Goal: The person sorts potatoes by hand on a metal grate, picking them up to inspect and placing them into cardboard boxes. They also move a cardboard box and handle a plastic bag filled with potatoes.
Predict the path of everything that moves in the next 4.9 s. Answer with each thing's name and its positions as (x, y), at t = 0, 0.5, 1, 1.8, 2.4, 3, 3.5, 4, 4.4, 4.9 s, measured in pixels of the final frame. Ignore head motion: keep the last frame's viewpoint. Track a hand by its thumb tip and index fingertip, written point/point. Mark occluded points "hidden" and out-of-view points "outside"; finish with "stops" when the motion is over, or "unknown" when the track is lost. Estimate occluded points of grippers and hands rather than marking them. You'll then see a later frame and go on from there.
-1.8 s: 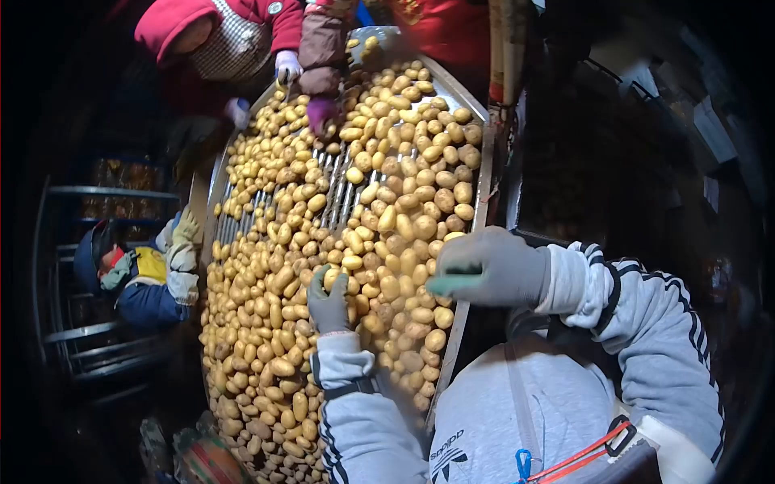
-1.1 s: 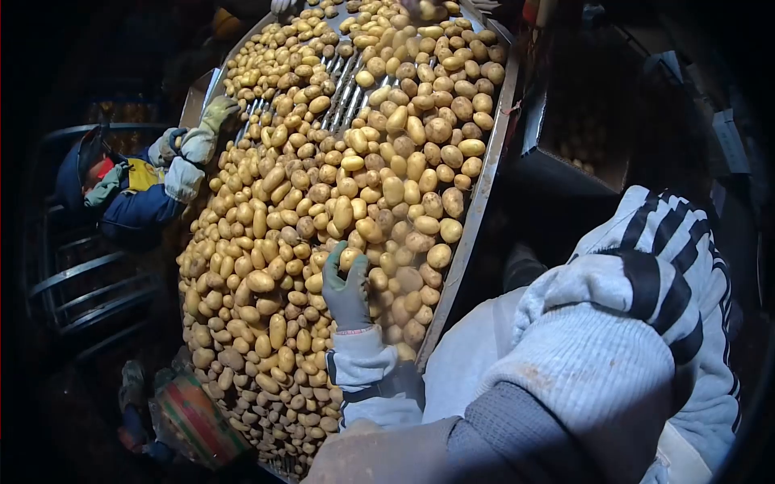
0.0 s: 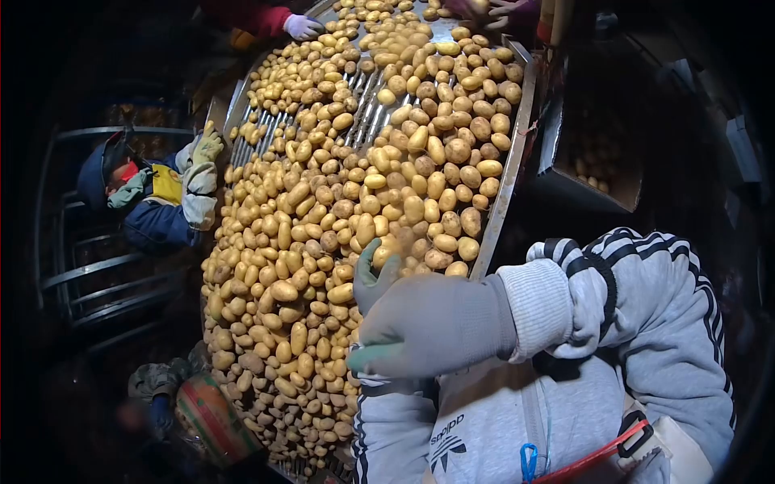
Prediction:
smooth yellow potato: (383, 255) (394, 246) (402, 242) (374, 295) (359, 338) hidden hidden (501, 234) hidden hidden
small brown potato: hidden hidden hidden hidden hidden (454, 269) (467, 281) (554, 230) hidden hidden
oval yellow potato: hidden hidden hidden hidden hidden (341, 289) (376, 288) (519, 207) hidden hidden
left hand: (393, 258)/(377, 244) (404, 250)/(389, 238) (412, 243)/(397, 231) (358, 291)/(369, 281) (337, 329)/(350, 314) (349, 292)/(333, 281) (378, 293)/(379, 288) (510, 196)/(526, 198) (464, 175)/(471, 165) (383, 329)/(361, 316)
right hand: (358, 363)/(411, 359) (391, 320)/(432, 315) (405, 310)/(447, 313) (453, 157)/(451, 140) (445, 162)/(447, 154) (441, 273)/(428, 270) (446, 277)/(427, 275) (535, 217)/(518, 218) (635, 150)/(621, 142) (422, 252)/(417, 258)

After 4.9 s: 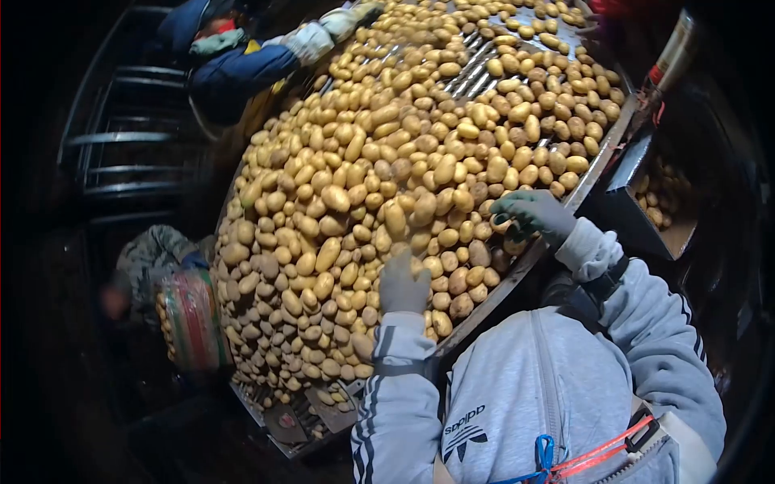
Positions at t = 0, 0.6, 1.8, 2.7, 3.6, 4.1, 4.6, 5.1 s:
yellow potato: hidden hidden (413, 216) (452, 252) hidden hidden hidden hidden
left hand: (425, 272)/(407, 252) (441, 277)/(430, 250) (424, 219)/(409, 200) (450, 246)/(440, 226) (399, 235)/(361, 222) (367, 214)/(342, 209) (386, 225)/(363, 213) (402, 250)/(383, 233)
right hand: (505, 205)/(495, 210) (478, 278)/(460, 263) (652, 145)/(639, 145) (447, 230)/(439, 246) (454, 268)/(444, 256) (474, 256)/(464, 250) (468, 255)/(456, 252) (452, 227)/(442, 246)

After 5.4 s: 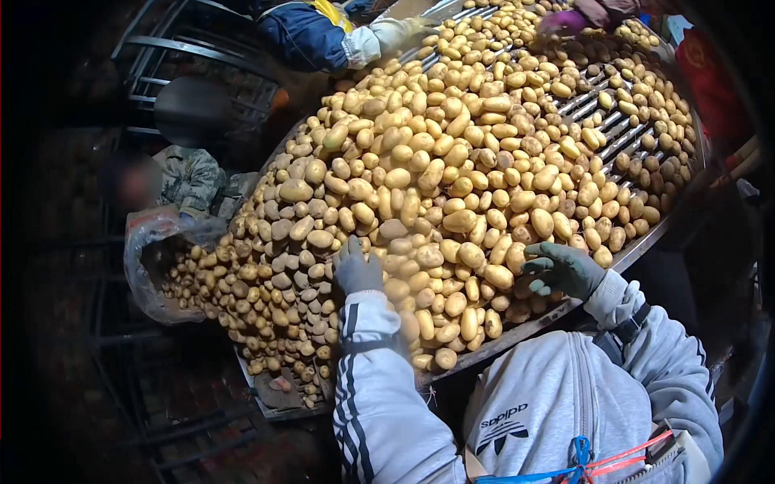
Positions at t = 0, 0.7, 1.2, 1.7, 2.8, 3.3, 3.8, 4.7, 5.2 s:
tan potato with dark scar: hidden (364, 245) (463, 256) (527, 294) (534, 302) (590, 302) (687, 322) hidden hidden
rough dirty brown potato: hidden hidden hidden hidden (479, 253) (575, 275) (691, 294) hidden hidden
left hand: (373, 251)/(354, 237) (373, 250)/(357, 239) (467, 264)/(455, 244) (417, 233)/(390, 210) (492, 268)/(475, 229) (562, 294)/(559, 253) (537, 263)/(529, 228) (534, 260)/(524, 223) (397, 195)/(389, 184)
right hand: (547, 245)/(531, 254) (534, 260)/(520, 263) (515, 246)/(498, 264) (519, 268)/(510, 278) (533, 264)/(516, 277) (583, 262)/(583, 289) (704, 293)/(686, 283) (690, 295)/(682, 294) (559, 256)/(554, 266)

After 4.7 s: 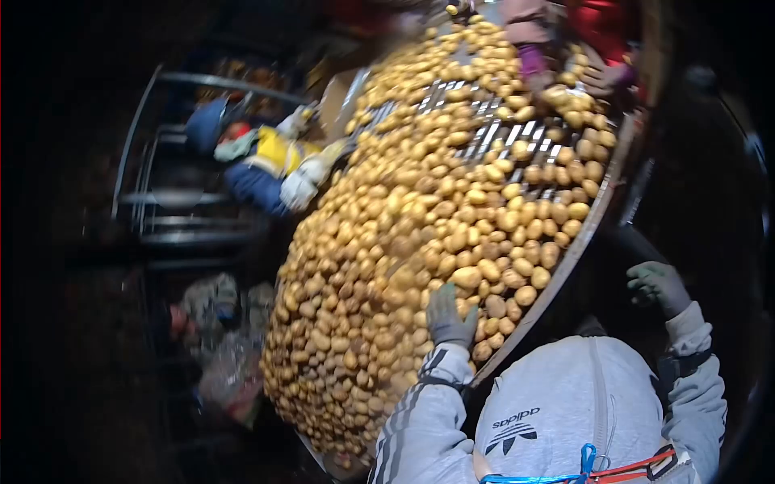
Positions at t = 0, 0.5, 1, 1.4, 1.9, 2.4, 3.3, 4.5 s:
large round tan potato: hidden hidden hidden (395, 310) (410, 336) (404, 355) (477, 330) (470, 348)
dusty brown oblong potato: hidden hidden hidden hidden (313, 366) (314, 381) hidden (369, 361)
left hand: (474, 308)/(450, 284) (347, 301)/(341, 295) (316, 285)/(308, 278) (385, 319)/(374, 298) (317, 371)/(305, 370) (313, 383)/(307, 375) (346, 369)/(339, 369) (353, 356)/(362, 345)
right hand: (641, 271)/(633, 274) (466, 309)/(472, 314) (427, 319)/(432, 321) (397, 287)/(395, 299) (406, 339)/(399, 333) (398, 353)/(390, 351) (469, 330)/(451, 322) (464, 359)/(449, 345)

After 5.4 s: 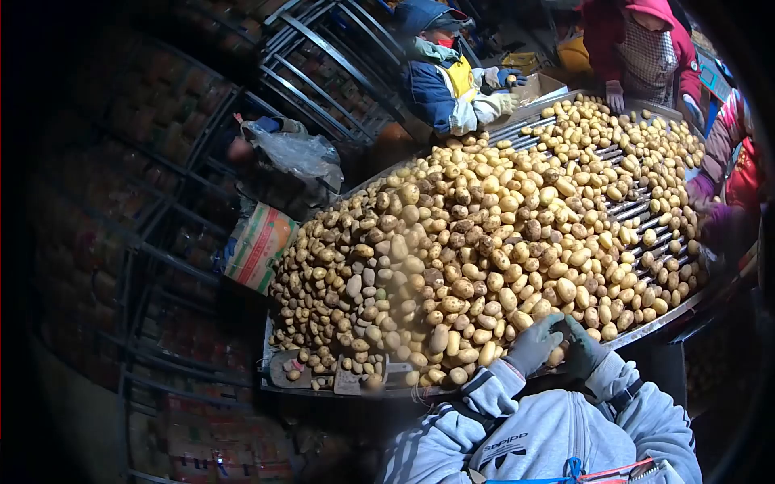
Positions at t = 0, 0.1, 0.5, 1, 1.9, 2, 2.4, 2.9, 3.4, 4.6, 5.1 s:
large round tan potato: hidden hidden hidden (472, 354) (338, 259) (373, 236) (397, 286) (412, 317) (402, 348) (427, 351) (422, 345)
dusty brown oblong potato: (553, 356) (555, 354) hidden hidden (331, 279) (378, 261) hidden hidden hidden hidden hidden
pale oblong potato: hidden hidden hidden hidden (353, 286) (352, 286) (353, 285) (351, 284) (341, 324) (367, 310) (363, 315)
left hand: (560, 337)/(560, 316) (560, 339)/(560, 315) (506, 349)/(511, 325) (381, 305)/(383, 296) (359, 294)/(346, 279) (359, 295)/(345, 280) (359, 292)/(344, 278) (351, 283)/(350, 277) (333, 316)/(344, 313) (356, 299)/(370, 290) (357, 296)/(368, 296)
right hand: (564, 326)/(547, 329) (566, 316)/(547, 324) (515, 311)/(493, 328) (469, 323)/(462, 332) (319, 265)/(340, 230) (346, 237)/(366, 193) (417, 217)/(439, 187) (403, 294)/(411, 288) (394, 327)/(394, 331) (422, 335)/(418, 335) (420, 323)/(414, 329)

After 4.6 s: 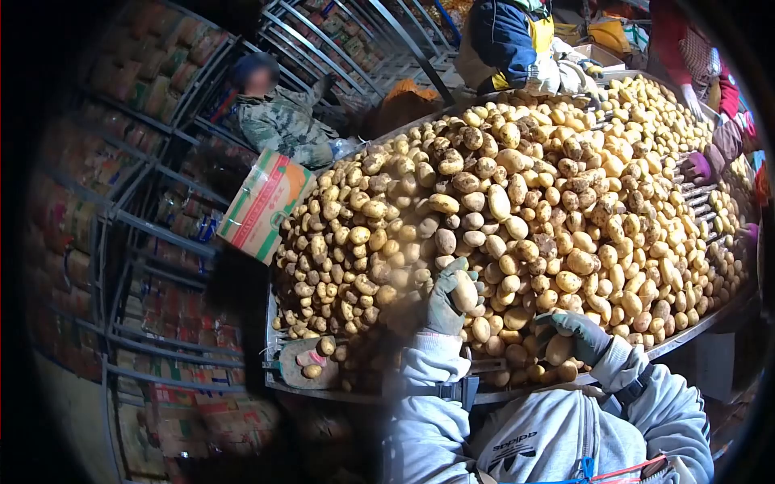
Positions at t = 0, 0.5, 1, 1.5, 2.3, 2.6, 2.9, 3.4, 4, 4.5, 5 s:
large round tan potato: (559, 347) (562, 340) (565, 342) (607, 337) (702, 336) (704, 336) (702, 320) (703, 290) (666, 204) (693, 281) (718, 321)
pale oblong potato: (464, 290) (459, 299) (406, 236) hidden hidden hidden hidden hidden hidden hidden hidden
left hand: (451, 275)/(464, 261) (451, 270)/(465, 270) (411, 240)/(399, 228) (458, 252)/(440, 237) (571, 260)/(552, 234) (569, 258)/(551, 232) (567, 257)/(551, 232) (579, 253)/(567, 230) (583, 251)/(575, 227) (575, 252)/(559, 228) (569, 253)/(558, 228)
right hand: (559, 326)/(538, 324) (564, 310)/(543, 318) (567, 308)/(546, 319) (608, 307)/(591, 309) (712, 304)/(699, 306) (715, 303)/(702, 307) (711, 289)/(701, 291) (713, 251)/(700, 259) (667, 159)/(652, 175) (702, 242)/(687, 251) (734, 289)/(715, 291)

